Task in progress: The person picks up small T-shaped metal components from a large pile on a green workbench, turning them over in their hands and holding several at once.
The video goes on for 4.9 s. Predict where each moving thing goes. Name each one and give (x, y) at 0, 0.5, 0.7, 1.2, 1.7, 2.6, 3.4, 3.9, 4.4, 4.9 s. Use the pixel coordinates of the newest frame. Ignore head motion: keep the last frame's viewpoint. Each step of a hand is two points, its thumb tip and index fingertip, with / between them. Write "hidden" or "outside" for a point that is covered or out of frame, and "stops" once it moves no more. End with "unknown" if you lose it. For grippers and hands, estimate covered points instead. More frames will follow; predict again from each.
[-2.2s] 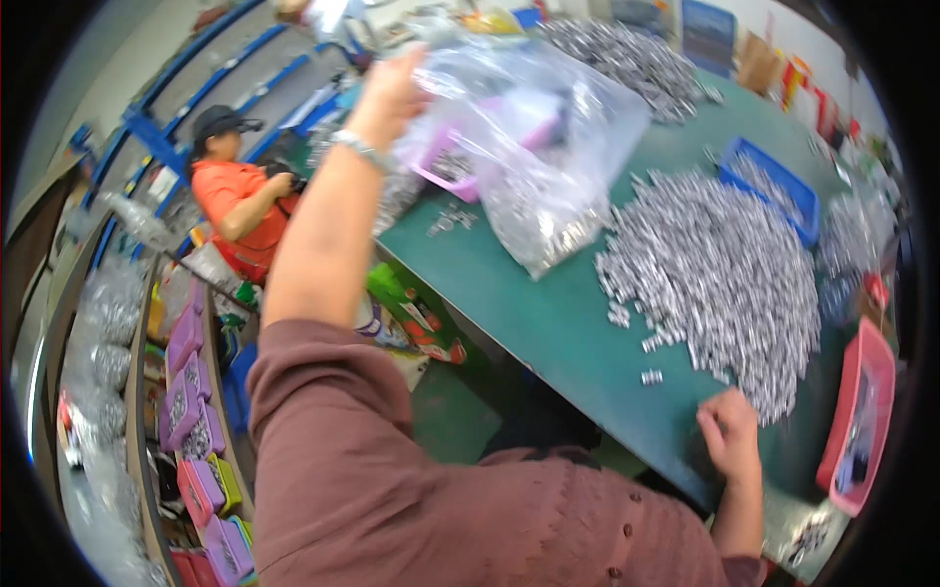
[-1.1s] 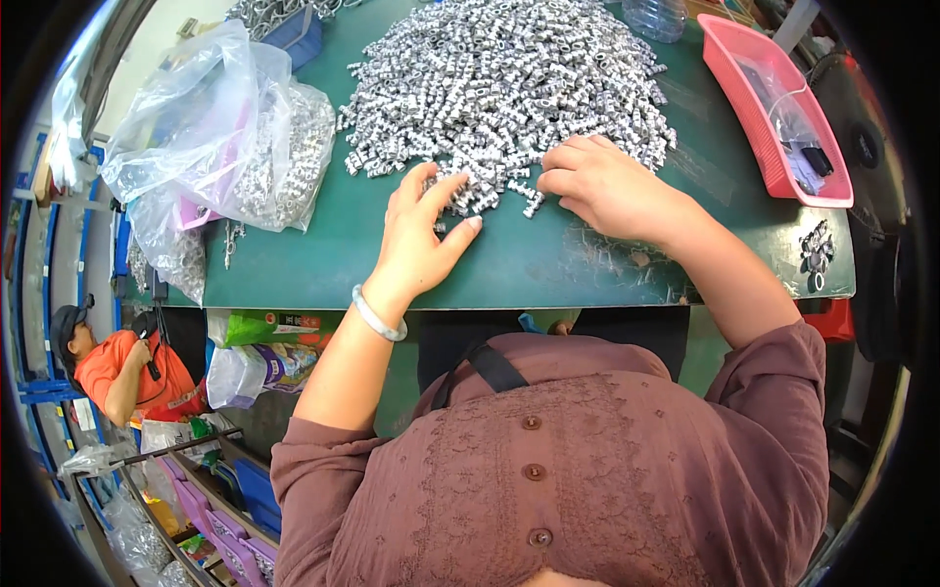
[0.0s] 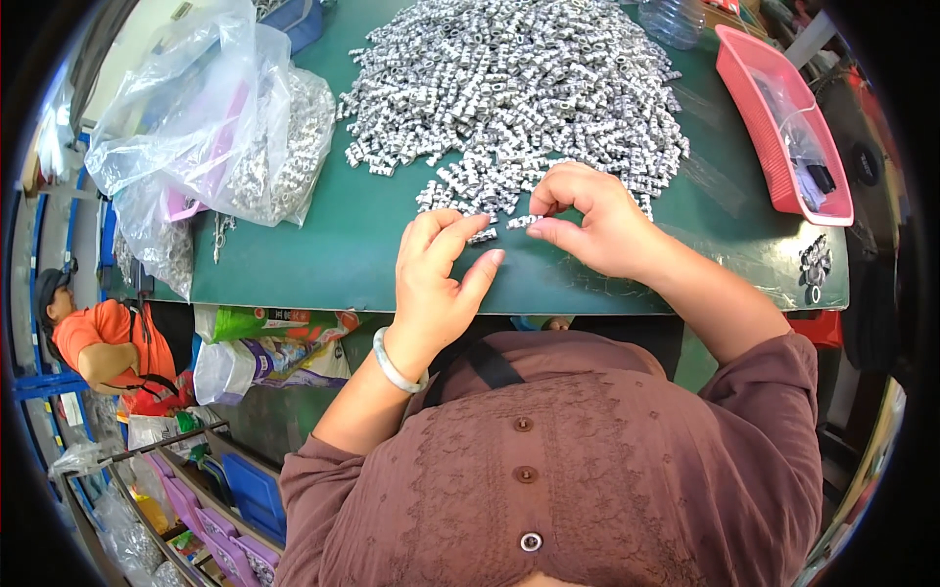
handful of small metal parts: (523, 222) (512, 215) (487, 218) (476, 232) (491, 269) (511, 237) (503, 253) (497, 247) (515, 260) (506, 250)
left hand: (491, 252)/(486, 229) (491, 220)/(507, 219) (476, 216)/(498, 221) (463, 224)/(482, 216) (499, 238)/(511, 230) (500, 222)/(515, 212) (487, 217)/(507, 213) (483, 214)/(501, 213) (518, 221)/(528, 215) (498, 205)/(516, 212)
right hand: (538, 230)/(543, 217) (561, 224)/(563, 202) (564, 223)/(565, 202) (559, 209)/(556, 196) (562, 215)/(559, 200) (549, 212)/(546, 189) (543, 216)/(550, 203) (573, 205)/(573, 194) (548, 232)/(549, 197) (560, 247)/(557, 191)

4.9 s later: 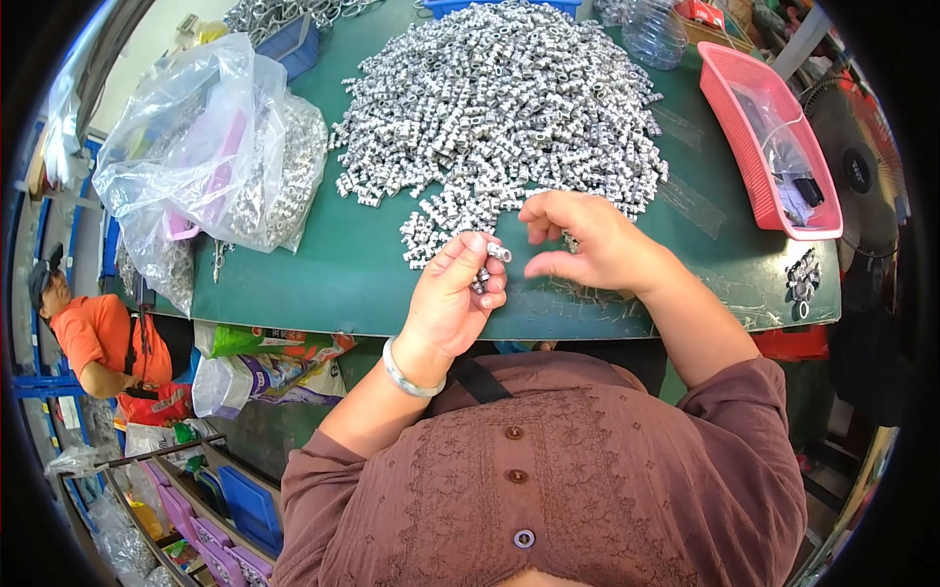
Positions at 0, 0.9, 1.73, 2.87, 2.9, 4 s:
handful of small metal parts: (482, 277) (497, 290) (500, 295) (482, 307) (482, 306) (493, 301)
left hand: (474, 235)/(492, 241) (500, 252)/(506, 249) (501, 269)/(505, 262) (478, 288)/(482, 277) (479, 289)/(484, 276) (492, 282)/(499, 273)
right hand: (533, 274)/(529, 221) (556, 218)/(554, 211) (550, 222)/(542, 217) (555, 207)/(551, 205) (555, 207)/(552, 205) (552, 220)/(555, 217)

